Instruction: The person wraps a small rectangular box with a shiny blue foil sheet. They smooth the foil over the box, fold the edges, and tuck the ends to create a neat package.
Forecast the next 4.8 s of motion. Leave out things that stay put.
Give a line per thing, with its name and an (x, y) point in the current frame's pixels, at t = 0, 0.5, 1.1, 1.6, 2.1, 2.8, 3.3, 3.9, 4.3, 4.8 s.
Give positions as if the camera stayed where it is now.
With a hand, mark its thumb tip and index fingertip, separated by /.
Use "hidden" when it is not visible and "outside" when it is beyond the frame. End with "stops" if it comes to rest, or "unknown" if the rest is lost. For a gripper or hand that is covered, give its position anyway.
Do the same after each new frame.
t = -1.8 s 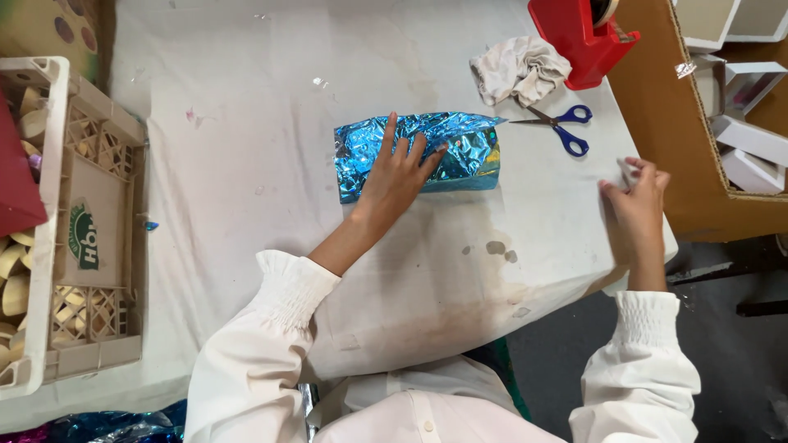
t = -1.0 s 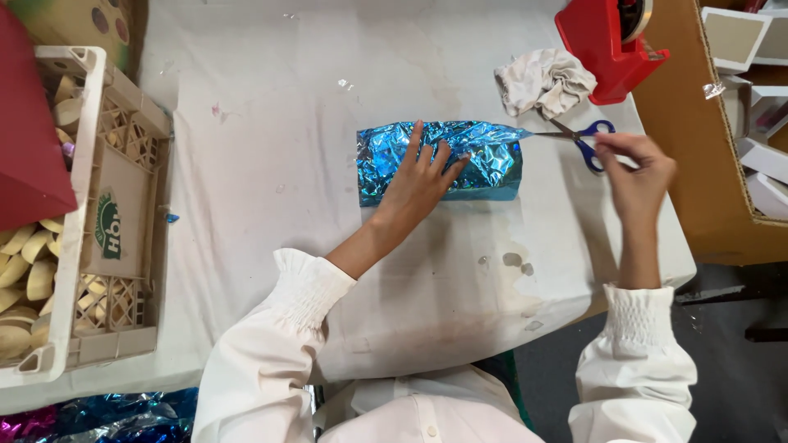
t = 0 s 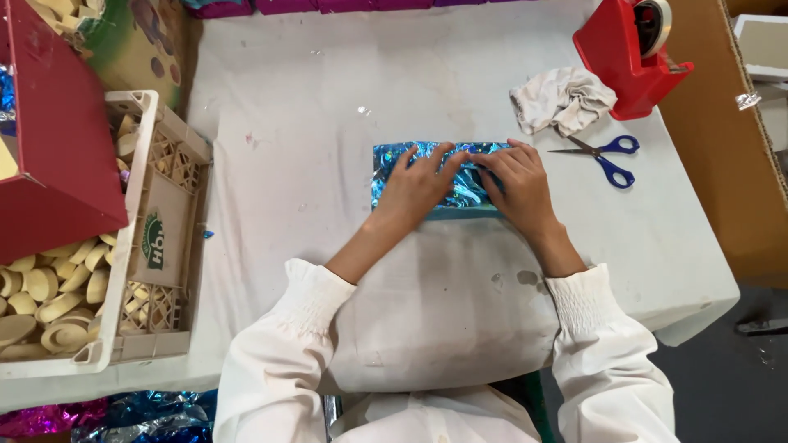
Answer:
left hand: (445, 180)/(465, 152) (409, 152)/(409, 150) (438, 186)/(445, 137) (426, 170)/(430, 181) (426, 176)/(435, 157) (440, 178)/(429, 164) (441, 165)/(430, 167) (433, 157)/(420, 164) (397, 132)/(393, 141) (301, 133)/(298, 139)
right hand: (483, 171)/(474, 158) (460, 191)/(472, 145) (461, 182)/(476, 139) (470, 174)/(487, 130) (479, 177)/(477, 170) (478, 177)/(477, 171) stops

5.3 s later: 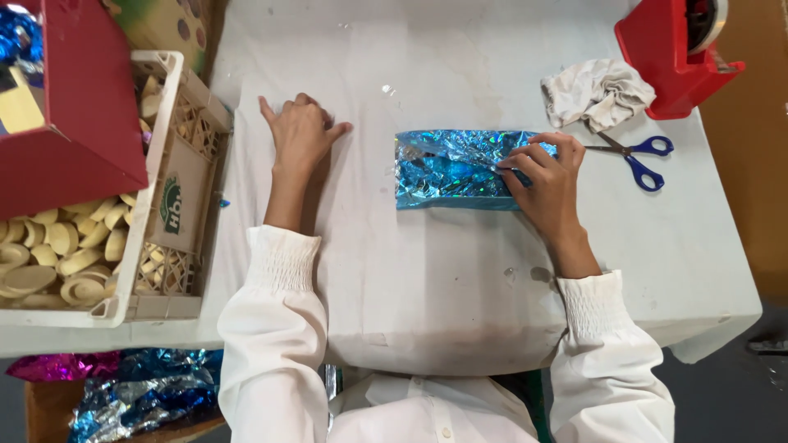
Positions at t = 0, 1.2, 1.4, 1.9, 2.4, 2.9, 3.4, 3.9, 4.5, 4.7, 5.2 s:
left hand: (346, 127)/(325, 128) (474, 202)/(458, 171) (478, 201)/(461, 169) (472, 178)/(456, 175) (469, 175)/(465, 171) (481, 170)/(478, 167) (488, 157)/(484, 154) (481, 179)/(476, 176) (492, 198)/(481, 181) (490, 208)/(490, 170) (490, 209)/(490, 173)
right hand: (503, 169)/(504, 166) (497, 185)/(499, 165) (496, 182)/(497, 166) (497, 177)/(509, 168) (497, 193)/(512, 168) (493, 199)/(510, 189) (494, 198)/(492, 190) (497, 195)/(493, 183) (499, 188)/(517, 162) (500, 186)/(522, 155) (508, 186)/(505, 179)

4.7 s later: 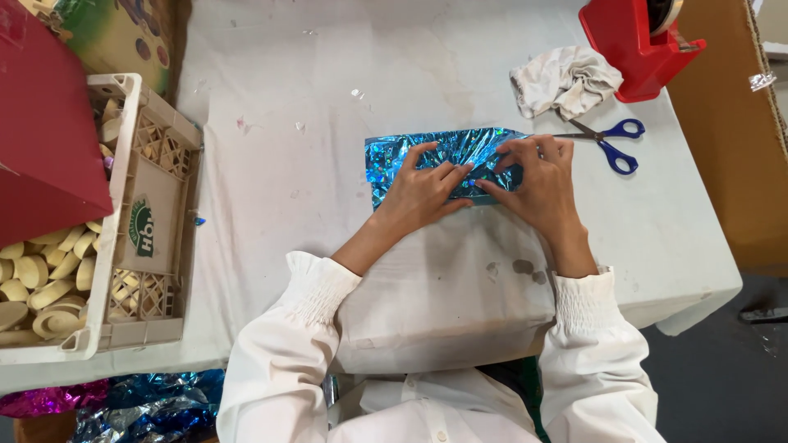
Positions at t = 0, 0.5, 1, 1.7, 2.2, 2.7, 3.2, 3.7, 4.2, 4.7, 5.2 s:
box wrapped in shiny blue foil: (449, 167) (451, 168) (450, 166) (449, 168) (450, 169) (447, 165) (449, 150) (450, 154) (470, 160) (463, 185) (457, 182)
left hand: (472, 203)/(470, 164) (472, 204)/(470, 168) (470, 204)/(465, 180) (467, 199)/(461, 195) (469, 206)/(466, 179) (442, 208)/(441, 171) (448, 202)/(446, 171) (442, 189)/(432, 166) (421, 154)/(411, 152) (404, 148)/(421, 162) (423, 167)/(423, 163)
right hand: (481, 180)/(501, 148) (489, 180)/(486, 173) (498, 182)/(483, 165) (493, 182)/(488, 175) (496, 186)/(491, 176) (487, 185)/(498, 165) (507, 163)/(508, 152) (494, 162)/(483, 144) (578, 128)/(577, 116) (528, 151)/(540, 117) (512, 155)/(506, 163)

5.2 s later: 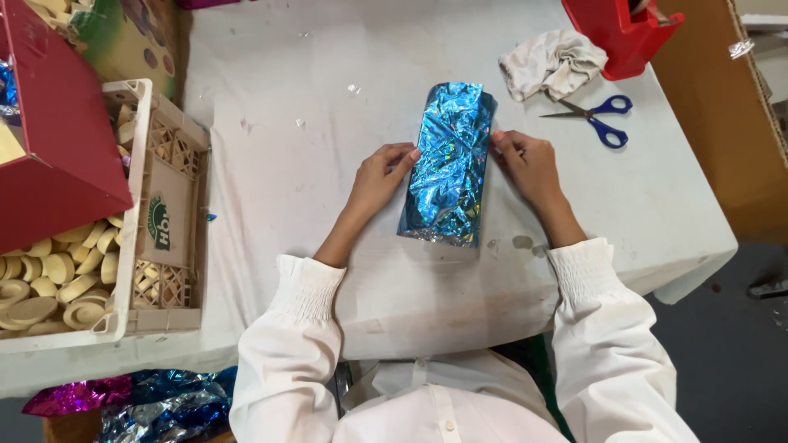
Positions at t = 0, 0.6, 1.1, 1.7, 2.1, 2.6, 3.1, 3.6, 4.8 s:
box wrapped in shiny blue foil: (449, 165) (465, 107) (468, 117) (459, 118) (457, 119) (458, 119) (455, 120) (453, 121) (461, 120)
left hand: (416, 152)/(416, 151) (416, 111)/(416, 98) (439, 110)/(437, 88) (451, 106)/(440, 97) (446, 81)/(439, 77) (426, 134)/(415, 109) (443, 114)/(430, 110) (442, 105)/(433, 101) (456, 133)/(437, 103)
right hand: (497, 134)/(494, 144) (492, 112)/(504, 89) (497, 117)/(522, 92) (470, 134)/(488, 92) (480, 120)/(494, 94) (479, 122)/(494, 95) (468, 134)/(492, 98) (477, 122)/(488, 105) (484, 123)/(524, 90)

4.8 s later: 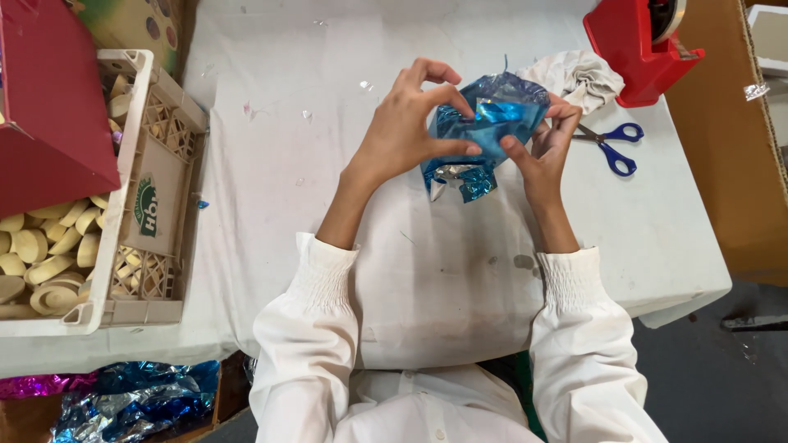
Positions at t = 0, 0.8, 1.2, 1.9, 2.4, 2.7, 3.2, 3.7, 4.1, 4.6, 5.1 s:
box wrapped in shiny blue foil: (481, 134) (483, 132) (487, 133) (489, 136) (483, 136) (482, 136) (472, 138) (473, 137) (472, 139) (468, 140) (466, 142)
left hand: (476, 148)/(461, 114) (505, 151)/(486, 93) (507, 143)/(489, 102) (495, 146)/(479, 140) (490, 153)/(479, 148) (495, 135)/(477, 131) (443, 155)/(422, 122) (468, 141)/(456, 128) (471, 130)/(452, 56) (468, 131)/(460, 60) (467, 126)/(460, 68)
right hand: (504, 140)/(549, 111) (492, 155)/(533, 98) (495, 155)/(544, 98) (490, 155)/(538, 115) (492, 154)/(505, 123) (484, 156)/(504, 126) (486, 150)/(504, 126) (494, 145)/(510, 135) (505, 141)/(505, 136) (504, 147)/(501, 133) (506, 134)/(514, 125)

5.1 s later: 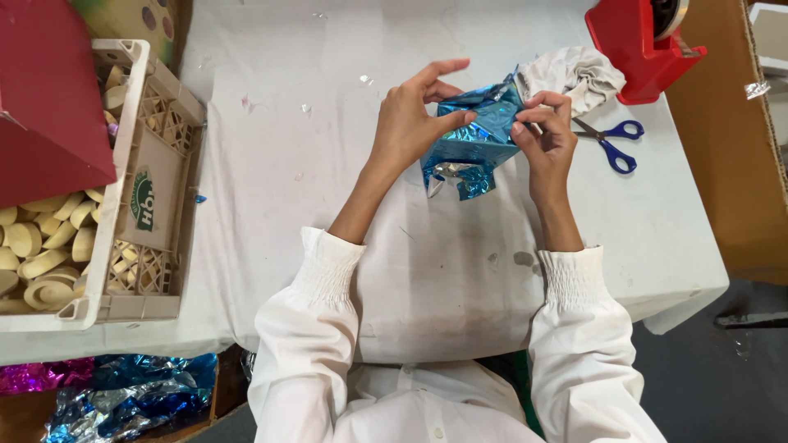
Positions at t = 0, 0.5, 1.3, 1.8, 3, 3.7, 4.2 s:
left hand: (473, 120)/(467, 61) (470, 117)/(483, 84) (471, 113)/(483, 99) (483, 112)/(485, 103) (473, 123)/(469, 116) (467, 118)/(475, 103) (477, 106)/(448, 61)
right hand: (511, 128)/(519, 120) (512, 128)/(519, 116) (509, 133)/(510, 123) (518, 121)/(530, 101) (503, 127)/(507, 114) (501, 124)/(498, 114) (505, 128)/(500, 117)

